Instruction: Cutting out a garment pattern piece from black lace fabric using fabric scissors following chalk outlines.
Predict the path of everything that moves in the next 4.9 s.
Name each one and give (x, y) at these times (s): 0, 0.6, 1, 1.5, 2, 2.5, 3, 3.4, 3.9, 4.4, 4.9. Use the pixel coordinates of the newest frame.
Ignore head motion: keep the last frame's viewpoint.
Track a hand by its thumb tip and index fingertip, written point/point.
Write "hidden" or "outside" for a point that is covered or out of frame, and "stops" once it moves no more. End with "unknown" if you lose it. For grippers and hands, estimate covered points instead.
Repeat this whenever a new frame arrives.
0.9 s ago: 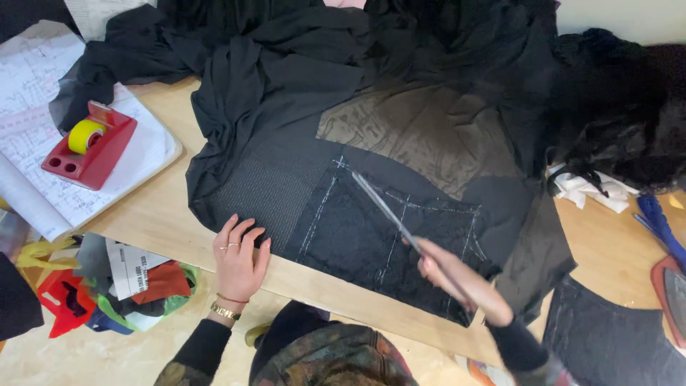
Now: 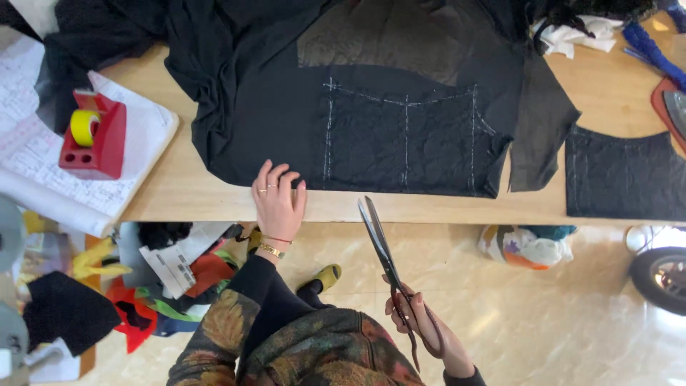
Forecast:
large fabric scissors: (390, 274) (313, 252) (298, 248) (298, 238) (291, 231) (301, 214) (298, 209) (293, 202) (297, 194) (296, 179) (302, 173)
large sheer black fabric: (332, 48) (332, 48) (332, 48) (332, 48) (332, 48) (305, 54) stops
left hand: (300, 182)/(297, 177) (294, 215)/(299, 192) (291, 214)/(298, 185) (291, 215)/(297, 188) (291, 215)/(297, 187) (287, 209)/(295, 188) (268, 176)/(266, 147) (267, 167)/(263, 154) (258, 154)/(257, 154) (254, 152)/(249, 152) (246, 148)/(241, 148)
right hand: (413, 291)/(382, 277) (328, 272)/(305, 256) (300, 268)/(292, 248) (301, 255)/(289, 243) (298, 239)/(275, 249) (305, 218)/(290, 225) (301, 226)/(292, 221) (300, 216)/(293, 208) (301, 203)/(293, 198) (303, 180)/(281, 198) (308, 174)/(288, 181)

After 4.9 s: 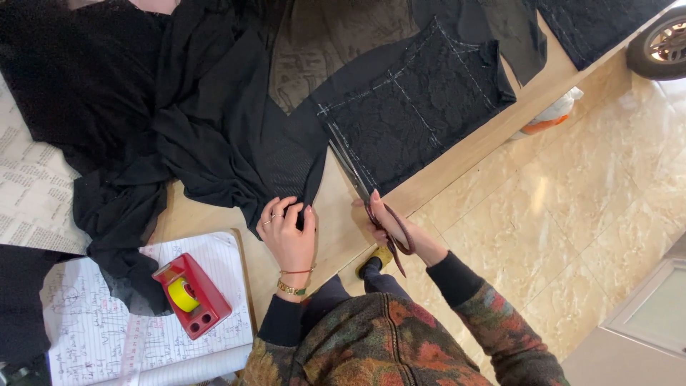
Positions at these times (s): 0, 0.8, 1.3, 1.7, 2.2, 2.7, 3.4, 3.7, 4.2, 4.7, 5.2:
large fabric scissors: (363, 193) (351, 173) (349, 171) (384, 183) (484, 242) (564, 255) (598, 134) (598, 64) outside outside outside
large sheer black fabric: (270, 91) (272, 88) (271, 89) (270, 89) (268, 63) stops
left hand: (307, 207)/(304, 210) (301, 209)/(298, 213) (298, 209)/(295, 213) (287, 206)/(281, 205) (372, 194)/(361, 179) (495, 184)/(495, 166) (524, 90)/(519, 75) (509, 74)/(500, 60) (497, 78)/(483, 71) (493, 105)/(480, 105) (372, 176)/(353, 182)
right hand: (374, 191)/(354, 207) (359, 166)/(340, 190) (354, 165)/(341, 191) (407, 182)/(376, 201) (510, 254)/(465, 249) (584, 269)/(541, 257) (620, 145)/(577, 140) (609, 72)/(583, 79) outside outside outside

